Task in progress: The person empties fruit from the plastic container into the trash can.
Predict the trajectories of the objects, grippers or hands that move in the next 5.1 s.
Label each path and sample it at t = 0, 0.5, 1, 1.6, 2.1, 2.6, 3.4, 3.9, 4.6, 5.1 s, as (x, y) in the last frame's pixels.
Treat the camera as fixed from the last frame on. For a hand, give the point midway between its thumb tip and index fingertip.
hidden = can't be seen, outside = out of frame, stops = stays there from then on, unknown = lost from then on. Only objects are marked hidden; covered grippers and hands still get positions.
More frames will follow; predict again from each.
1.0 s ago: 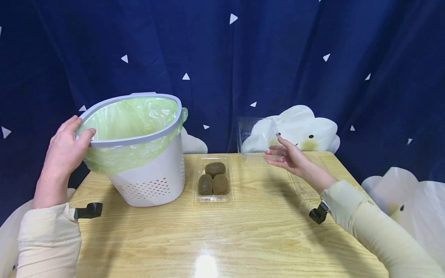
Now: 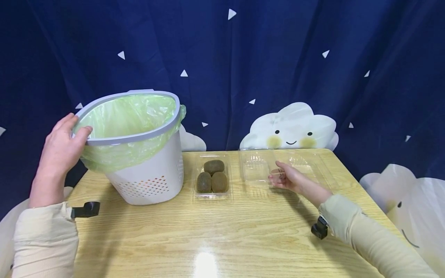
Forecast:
clear plastic container: (259, 168) (260, 174) (262, 177) stops
right hand: (276, 168) (276, 172) (279, 176) (280, 169) (266, 157) (239, 161) (229, 172) (225, 179) stops

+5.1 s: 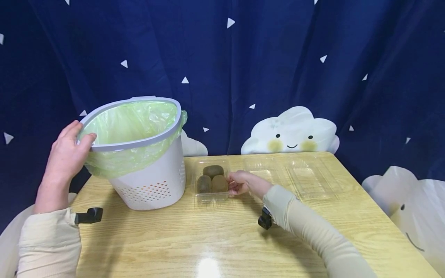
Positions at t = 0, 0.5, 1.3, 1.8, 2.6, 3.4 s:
clear plastic container: (211, 180) (211, 180) (216, 170) (218, 157) (213, 128) (208, 111)
three brown kiwis: (212, 180) (212, 178) (216, 168) (218, 155) (213, 127) (208, 110)
right hand: (229, 183) (227, 181) (232, 168) (234, 152) (232, 123) (226, 100)

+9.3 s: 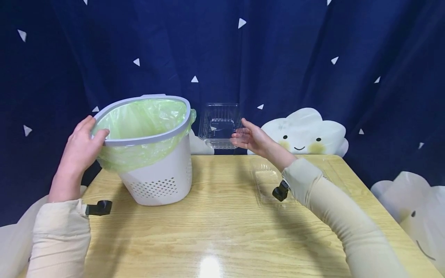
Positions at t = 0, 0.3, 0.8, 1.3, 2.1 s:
clear plastic container: (220, 125) (224, 135) (226, 150) (227, 166) (228, 179)
right hand: (242, 125) (243, 136) (243, 150) (243, 163) (244, 174)

